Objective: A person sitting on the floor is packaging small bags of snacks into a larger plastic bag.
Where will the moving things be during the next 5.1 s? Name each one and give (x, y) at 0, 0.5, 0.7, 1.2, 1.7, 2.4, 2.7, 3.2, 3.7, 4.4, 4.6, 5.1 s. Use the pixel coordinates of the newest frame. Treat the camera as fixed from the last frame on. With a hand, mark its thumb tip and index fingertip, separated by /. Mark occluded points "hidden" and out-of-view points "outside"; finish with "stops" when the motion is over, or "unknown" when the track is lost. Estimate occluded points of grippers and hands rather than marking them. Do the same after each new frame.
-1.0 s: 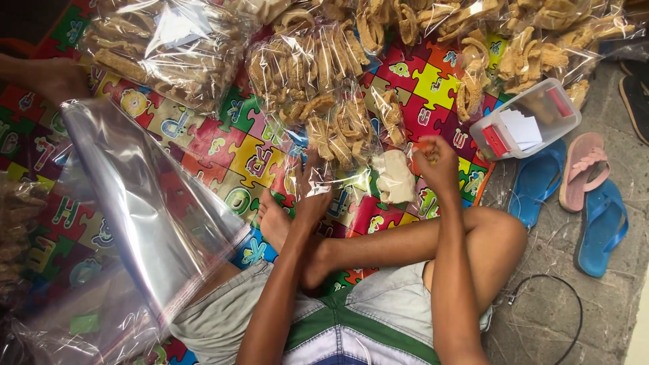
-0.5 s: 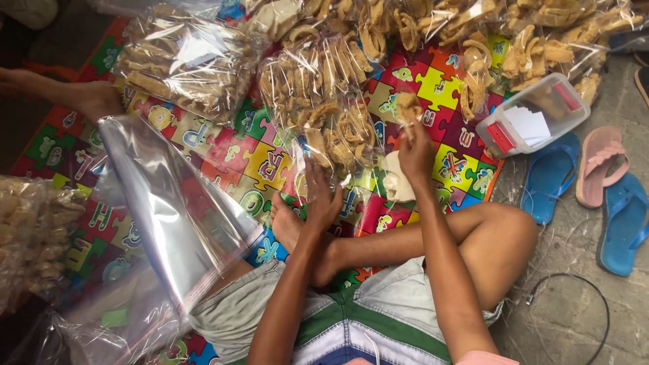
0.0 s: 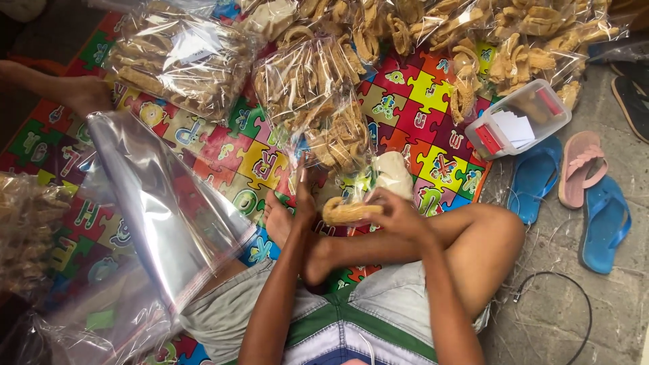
small clear packet of tan crackers: (352, 212) (341, 170) (330, 166) (324, 156) hidden hidden hidden hidden hidden hidden hidden hidden
small clear packet of tan crackers: (463, 96) (463, 96) (463, 96) (463, 96) (463, 96) (476, 83) (440, 91) (391, 146) (366, 173) (336, 193) (338, 191) (310, 176)
left hand: (303, 169)/(305, 153) (313, 170)/(312, 151) (317, 172)/(300, 154) (306, 176)/(294, 170) (320, 197)/(323, 183) (318, 184)/(300, 162) (325, 182)/(306, 168) (320, 184)/(316, 166) (313, 175)/(299, 163) (305, 172)/(302, 158) (336, 176)/(332, 187) (284, 152)/(264, 149)
right hand: (366, 214)/(366, 199) (350, 188)/(356, 180) (329, 196)/(335, 187) (317, 183)/(319, 173) (374, 200)/(363, 187) (434, 119)/(455, 100) (438, 116)/(451, 101) (416, 156)/(427, 148) (389, 178)/(386, 172) (345, 212)/(345, 187) (337, 206)/(336, 185) (319, 200)/(320, 176)

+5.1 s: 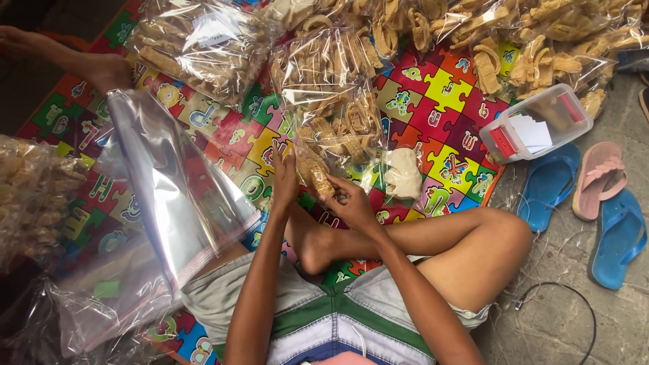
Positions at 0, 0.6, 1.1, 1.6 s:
small clear packet of tan crackers: (315, 174) (321, 166) (316, 159) (311, 162)
left hand: (293, 149)/(276, 144) (307, 164)/(302, 170) (327, 166)/(304, 163) (323, 174)/(312, 185)
right hand: (323, 199)/(327, 176) (328, 189)/(341, 172) (333, 197)/(338, 210) (327, 195)/(335, 168)

